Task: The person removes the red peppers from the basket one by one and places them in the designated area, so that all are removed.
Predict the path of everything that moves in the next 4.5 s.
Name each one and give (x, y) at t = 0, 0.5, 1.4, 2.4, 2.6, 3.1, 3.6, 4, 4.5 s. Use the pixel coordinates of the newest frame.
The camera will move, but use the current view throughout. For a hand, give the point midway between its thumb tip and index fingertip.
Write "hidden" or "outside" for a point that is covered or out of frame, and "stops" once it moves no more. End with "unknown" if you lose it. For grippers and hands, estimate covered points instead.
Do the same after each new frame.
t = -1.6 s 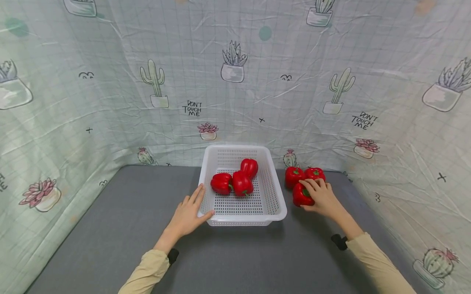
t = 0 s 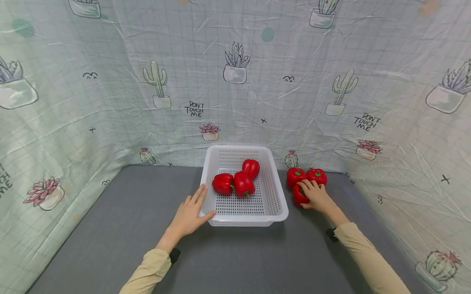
right hand: (298, 195) (299, 196) (299, 194) (286, 167) (276, 160) (254, 148) (240, 152) (231, 161) (223, 175)

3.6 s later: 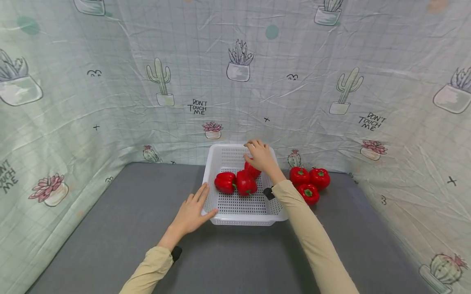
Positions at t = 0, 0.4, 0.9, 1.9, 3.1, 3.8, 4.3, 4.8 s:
right hand: (243, 151) (234, 159) (226, 174) (224, 186) (225, 183) (220, 179) (219, 181) (227, 185)

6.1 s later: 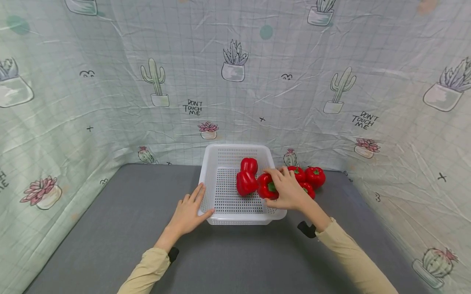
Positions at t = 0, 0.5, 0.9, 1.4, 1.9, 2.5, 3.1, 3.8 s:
red bell pepper: (269, 186) (287, 187) (300, 189) (315, 190) (326, 192) (329, 192) (325, 191) (323, 193)
right hand: (264, 187) (282, 185) (296, 185) (312, 190) (323, 193) (327, 192) (322, 192) (319, 193)

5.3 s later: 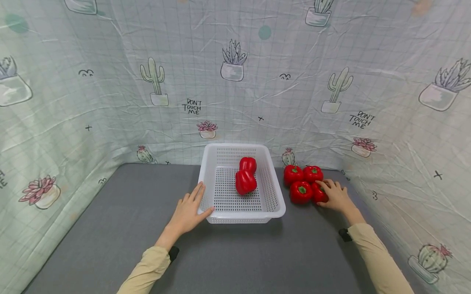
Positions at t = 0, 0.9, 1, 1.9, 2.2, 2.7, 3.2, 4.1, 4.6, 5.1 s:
right hand: (316, 193) (315, 191) (314, 190) (283, 167) (268, 158) (253, 152) (240, 164) (243, 185) stops

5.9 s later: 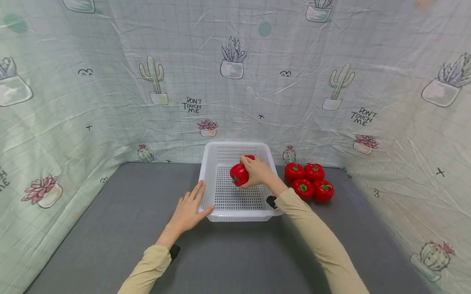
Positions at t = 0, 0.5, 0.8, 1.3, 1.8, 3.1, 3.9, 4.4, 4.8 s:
red bell pepper: (241, 174) (242, 171) (248, 173) (258, 175) (271, 180) (305, 198) (308, 202) stops
right hand: (240, 176) (239, 173) (243, 176) (254, 178) (267, 181) (303, 198) (308, 202) (306, 204) (307, 206)

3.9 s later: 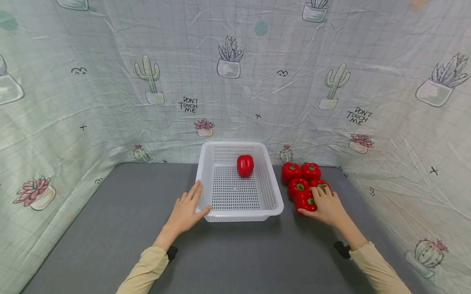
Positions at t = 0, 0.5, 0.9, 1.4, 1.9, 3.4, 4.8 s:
right hand: (305, 201) (303, 203) (304, 205) (306, 206) (305, 206) (305, 195) (261, 150)

